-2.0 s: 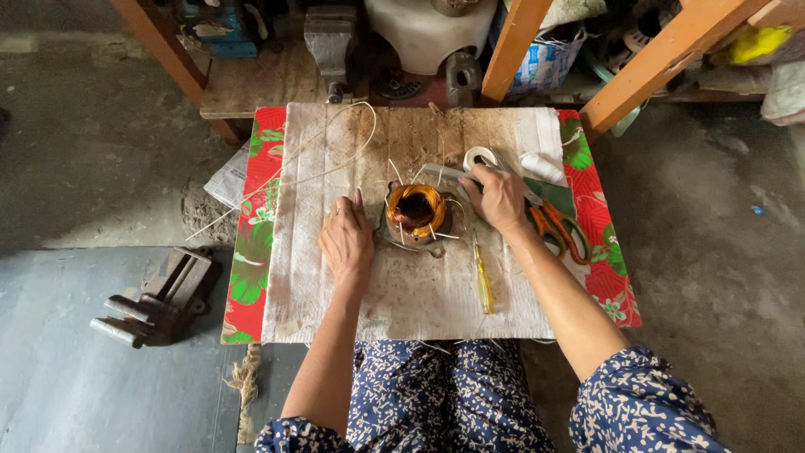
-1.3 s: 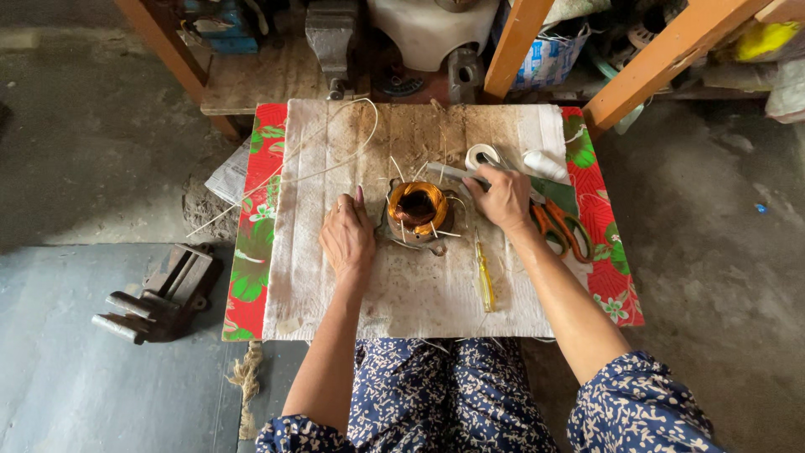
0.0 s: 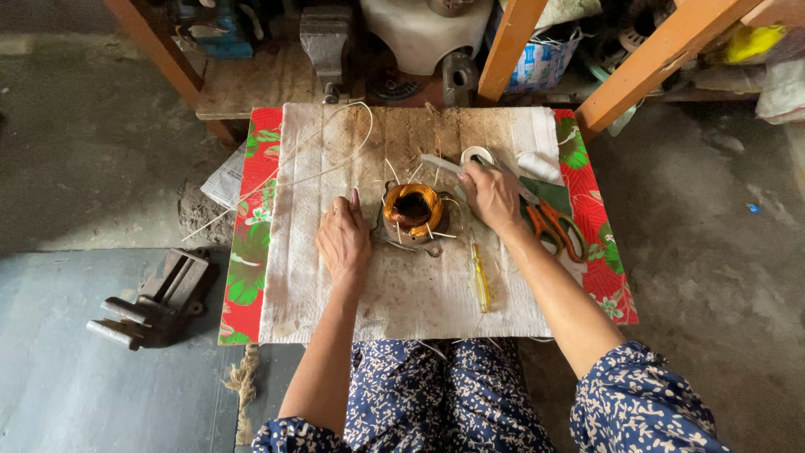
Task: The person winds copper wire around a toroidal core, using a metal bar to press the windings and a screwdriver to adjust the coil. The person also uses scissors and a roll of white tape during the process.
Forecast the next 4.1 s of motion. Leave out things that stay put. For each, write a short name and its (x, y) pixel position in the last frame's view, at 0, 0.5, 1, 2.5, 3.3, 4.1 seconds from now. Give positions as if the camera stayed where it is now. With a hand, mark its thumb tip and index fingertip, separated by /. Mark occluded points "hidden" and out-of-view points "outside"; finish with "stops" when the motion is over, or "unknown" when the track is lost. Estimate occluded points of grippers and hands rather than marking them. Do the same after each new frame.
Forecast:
flat grey metal bar: (449, 166) (470, 160) hidden hidden hidden (455, 129)
right hand: (463, 168)/(464, 173) (477, 172)/(483, 172) (469, 173)/(468, 172) (472, 145)/(463, 142) (477, 163)/(468, 162) (470, 135)/(466, 130)

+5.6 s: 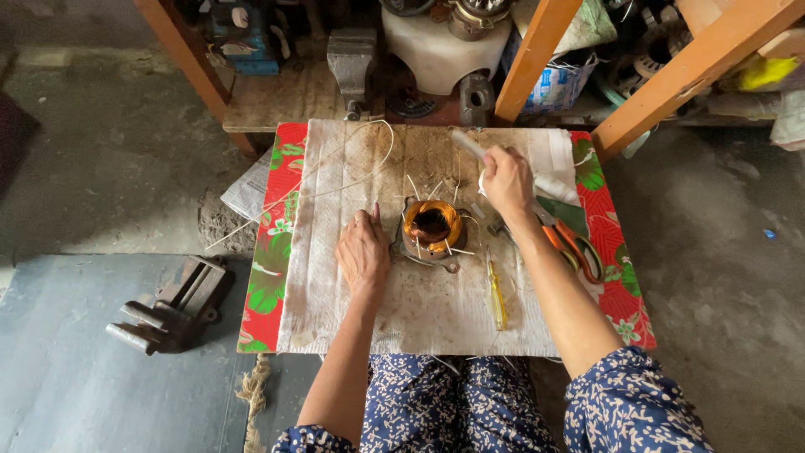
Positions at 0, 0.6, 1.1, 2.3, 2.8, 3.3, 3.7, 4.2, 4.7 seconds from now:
flat grey metal bar: (474, 148) (487, 196) (483, 218) stops
left hand: (375, 211)/(369, 227) (374, 210)/(367, 224) (369, 209)/(363, 224) (409, 260)/(403, 255) (416, 265)/(411, 255) (423, 275)/(410, 266) (429, 279)/(411, 244) (428, 275)/(410, 244) (427, 287)/(414, 246)
right hand: (489, 159)/(489, 159) (504, 207)/(504, 202) (506, 219)/(506, 211) (501, 219)/(502, 211) stops

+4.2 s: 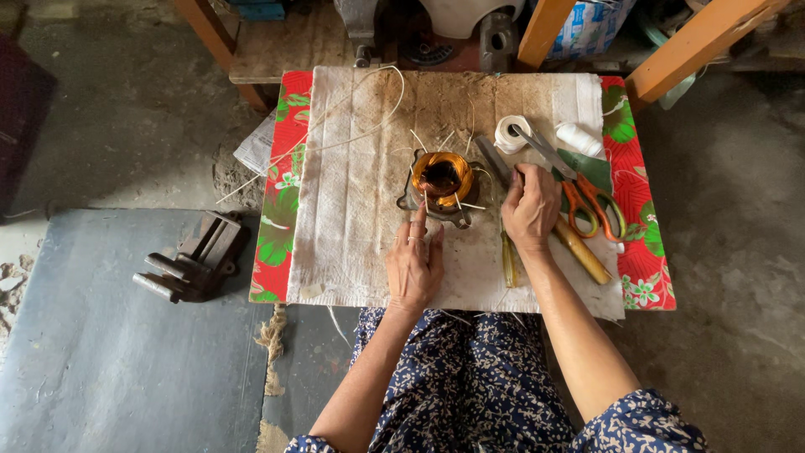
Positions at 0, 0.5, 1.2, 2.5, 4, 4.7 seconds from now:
left hand: (439, 233)/(419, 199) (438, 245)/(424, 203) (433, 241)/(425, 200) (432, 237)/(423, 192) (414, 216)/(400, 183) (436, 214)/(409, 168)
right hand: (516, 175)/(518, 167) (515, 174)/(518, 166) (515, 176)/(518, 168) (515, 177)/(518, 169) (528, 174)/(527, 165) (511, 192)/(502, 149)

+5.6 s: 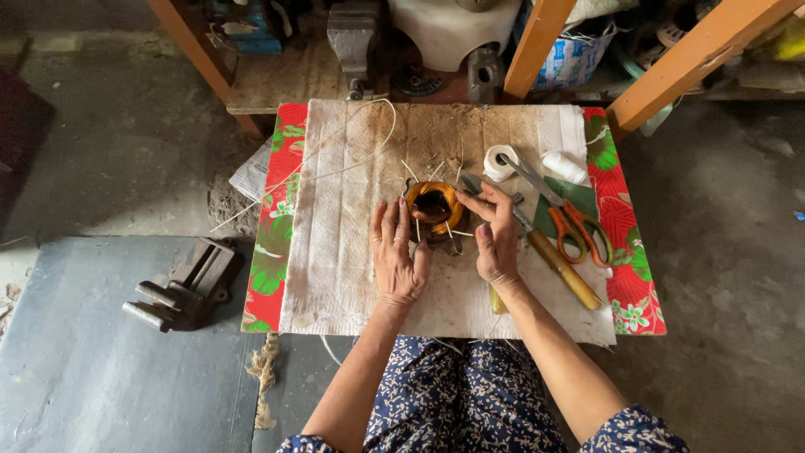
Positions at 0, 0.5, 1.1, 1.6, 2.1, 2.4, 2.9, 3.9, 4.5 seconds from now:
right hand: (482, 225)/(484, 186) (487, 208)/(481, 169) (489, 200)/(477, 176) (459, 175)/(435, 160) (451, 173)/(441, 154) (462, 174)/(452, 156) (492, 174)/(469, 153) (469, 160)/(456, 142) (462, 158)/(450, 145)

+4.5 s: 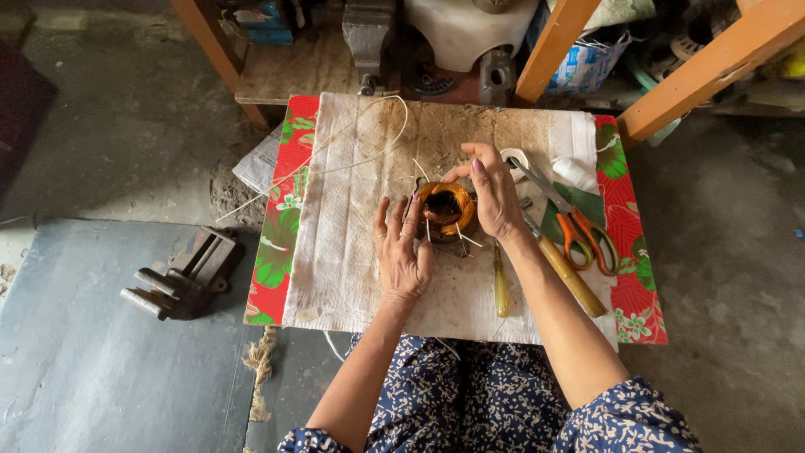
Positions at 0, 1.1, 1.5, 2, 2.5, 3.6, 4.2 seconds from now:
right hand: (477, 159)/(464, 145) (506, 185)/(489, 159) (513, 186)/(497, 163) (510, 192)/(492, 171) (485, 217)/(489, 179) (499, 210)/(496, 177) (500, 221)/(499, 181)

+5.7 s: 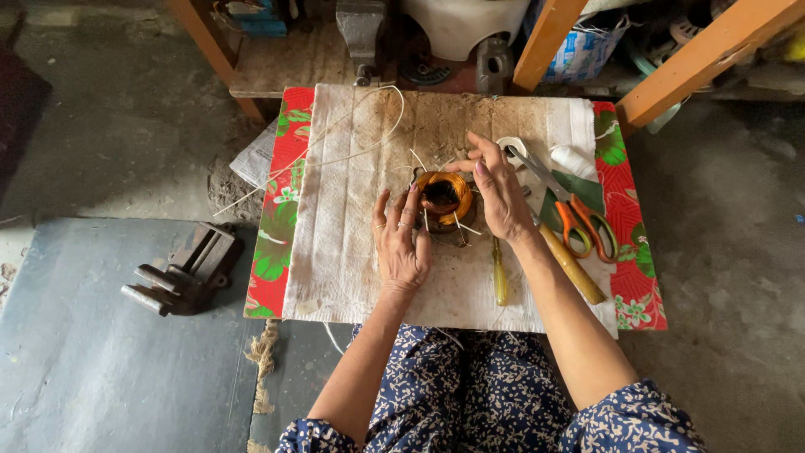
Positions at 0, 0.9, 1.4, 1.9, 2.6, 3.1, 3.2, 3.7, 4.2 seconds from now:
right hand: (481, 162)/(472, 131) (460, 170)/(463, 148) (475, 168)/(474, 139) (452, 189)/(465, 157) (450, 182)/(462, 156) (453, 185)/(460, 156) (479, 159)/(481, 136) (491, 239)/(488, 195) (485, 240)/(474, 198)

